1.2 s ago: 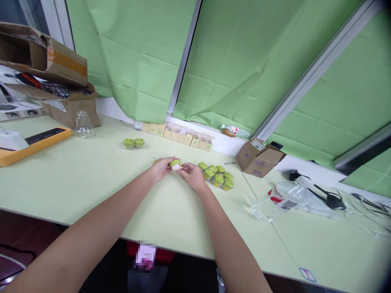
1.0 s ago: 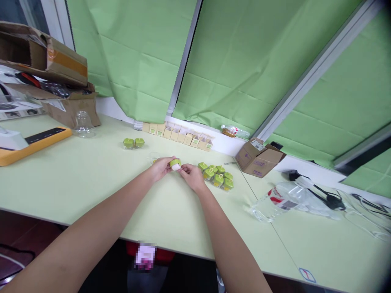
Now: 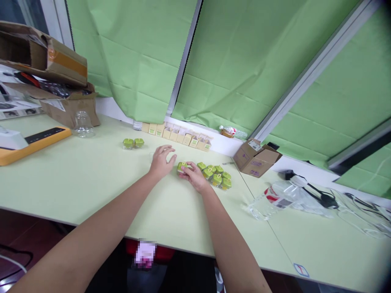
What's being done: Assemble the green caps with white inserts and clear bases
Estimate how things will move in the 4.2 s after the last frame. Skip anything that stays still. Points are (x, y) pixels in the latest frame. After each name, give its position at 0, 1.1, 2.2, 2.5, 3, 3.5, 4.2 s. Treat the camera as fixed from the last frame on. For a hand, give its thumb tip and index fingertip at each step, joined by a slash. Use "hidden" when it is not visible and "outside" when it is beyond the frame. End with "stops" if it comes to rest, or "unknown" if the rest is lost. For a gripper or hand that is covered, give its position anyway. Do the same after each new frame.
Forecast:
green cap with white insert: (181, 167) (186, 162) (176, 168) (176, 166) (152, 157) (132, 149) (128, 147)
clear plastic base: hidden (176, 169) (176, 172) (178, 172) hidden hidden (128, 152)
green cap: (207, 173) (207, 173) (207, 173) (207, 173) hidden hidden (185, 171)
clear plastic base: (206, 177) (206, 177) (206, 177) (206, 177) hidden hidden (185, 176)
left hand: (175, 157)/(175, 151) (181, 177)/(182, 165) (180, 173)/(182, 166) (180, 167)/(183, 167) (154, 153)/(156, 145) (151, 157)/(149, 152) (172, 169)/(177, 158)
right hand: (182, 168)/(185, 165) (189, 159)/(187, 158) (180, 164)/(179, 166) (184, 162)/(184, 162) (201, 163)/(206, 158) (206, 166)/(208, 162) (188, 170)/(187, 167)

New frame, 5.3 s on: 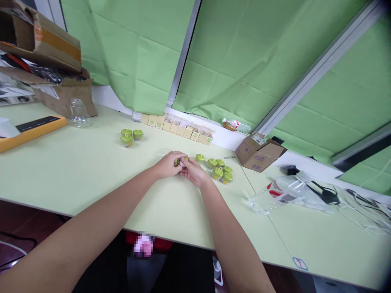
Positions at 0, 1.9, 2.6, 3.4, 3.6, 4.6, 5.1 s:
green cap: (180, 161) (175, 154) (177, 154) (184, 156) (184, 156) (177, 155) (177, 156)
white insert: hidden (192, 156) (184, 163) hidden hidden (185, 165) (185, 165)
clear plastic base: (178, 164) (160, 152) stops
left hand: (180, 167)/(191, 157) (180, 161)/(178, 152) (182, 161)/(179, 151) (187, 164)/(190, 153) (187, 164)/(189, 153) (184, 161)/(180, 152) (184, 163)/(180, 154)
right hand: (181, 157)/(180, 160) (188, 159)/(190, 153) (186, 159)/(183, 157) unknown

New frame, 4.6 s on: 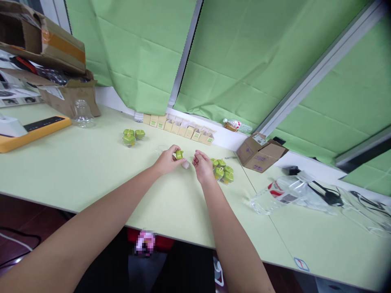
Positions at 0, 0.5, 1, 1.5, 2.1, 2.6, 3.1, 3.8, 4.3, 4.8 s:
green cap: (178, 155) (178, 156) (178, 157) (178, 156) (181, 159) (182, 163) (183, 163) (181, 162) (180, 160) (181, 159)
left hand: (185, 160)/(181, 152) (185, 163)/(181, 153) (184, 164)/(180, 154) (182, 163)/(182, 155) (181, 164)/(188, 156) (182, 167)/(189, 162) (183, 167)/(190, 161) (180, 166)/(189, 160) (182, 165)/(187, 157) (184, 164)/(188, 155)
right hand: (195, 153)/(198, 152) (197, 152)/(198, 153) (194, 153)/(196, 154) (189, 154)/(189, 154) (185, 160)/(182, 160) (185, 164)/(182, 166) (186, 163)/(183, 165) (185, 162)/(181, 165) (182, 159)/(181, 161) (182, 158)/(183, 159)

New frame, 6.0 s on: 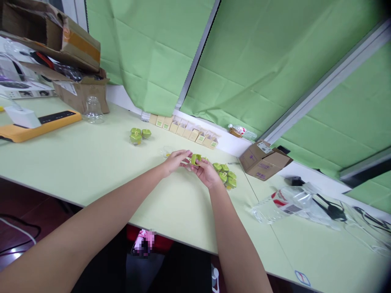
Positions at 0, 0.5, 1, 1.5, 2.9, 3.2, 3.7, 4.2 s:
green cap: (195, 160) (192, 157) (191, 155) (182, 153) stops
white insert: hidden (188, 167) (188, 167) (189, 164) (190, 155) stops
left hand: (193, 154)/(194, 156) (191, 153)/(188, 155) (192, 151)/(195, 158) (182, 147)/(185, 153) (184, 146)/(188, 147) (184, 146)/(187, 148) (182, 147)/(185, 151) (185, 149)/(187, 152)
right hand: (193, 160)/(191, 158) (190, 158)/(191, 157) (190, 156)/(194, 155) (186, 166)/(188, 162) (189, 157)/(193, 153) (187, 157)/(191, 152) (186, 159)/(187, 151) (185, 159)/(188, 153)

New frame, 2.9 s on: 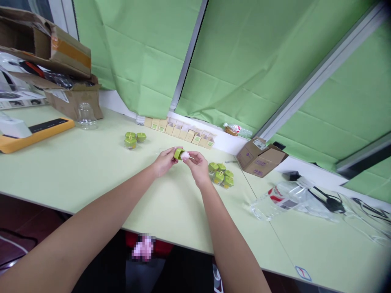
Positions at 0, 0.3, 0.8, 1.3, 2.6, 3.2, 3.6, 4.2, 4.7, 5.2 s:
left hand: (179, 148)/(182, 148) (178, 147)/(182, 149) (177, 148)/(180, 152) (180, 150)/(183, 153) (181, 153)/(181, 153) (181, 153)/(183, 154) (182, 152)/(183, 156) (183, 154)/(184, 157) stops
right hand: (184, 158)/(188, 154) (182, 158)/(186, 153) (181, 160)/(182, 152) (180, 161)/(182, 154) (184, 159)/(183, 152) (187, 158)/(193, 152) (187, 157)/(187, 156) (183, 158)/(181, 159) stops

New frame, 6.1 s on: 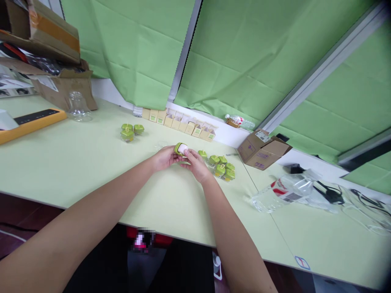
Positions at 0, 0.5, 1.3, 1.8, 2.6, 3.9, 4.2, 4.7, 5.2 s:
green cap: (178, 148) (177, 148) (177, 146) (176, 147) (181, 155) (184, 153) (182, 155) (179, 157) hidden
left hand: (183, 149)/(185, 150) (182, 149)/(183, 149) (180, 147)/(182, 147) (180, 143)/(182, 146) (183, 151)/(180, 156) (181, 170)/(182, 161) (182, 170)/(178, 163) (185, 165)/(188, 154) (149, 142)/(152, 139)
right hand: (185, 151)/(182, 151) (184, 151)/(180, 154) (184, 150)/(185, 152) (188, 149)/(189, 148) (177, 158)/(178, 152) (187, 148)/(185, 149) (184, 150)/(182, 152) (180, 155)/(180, 156) (204, 156)/(206, 152)

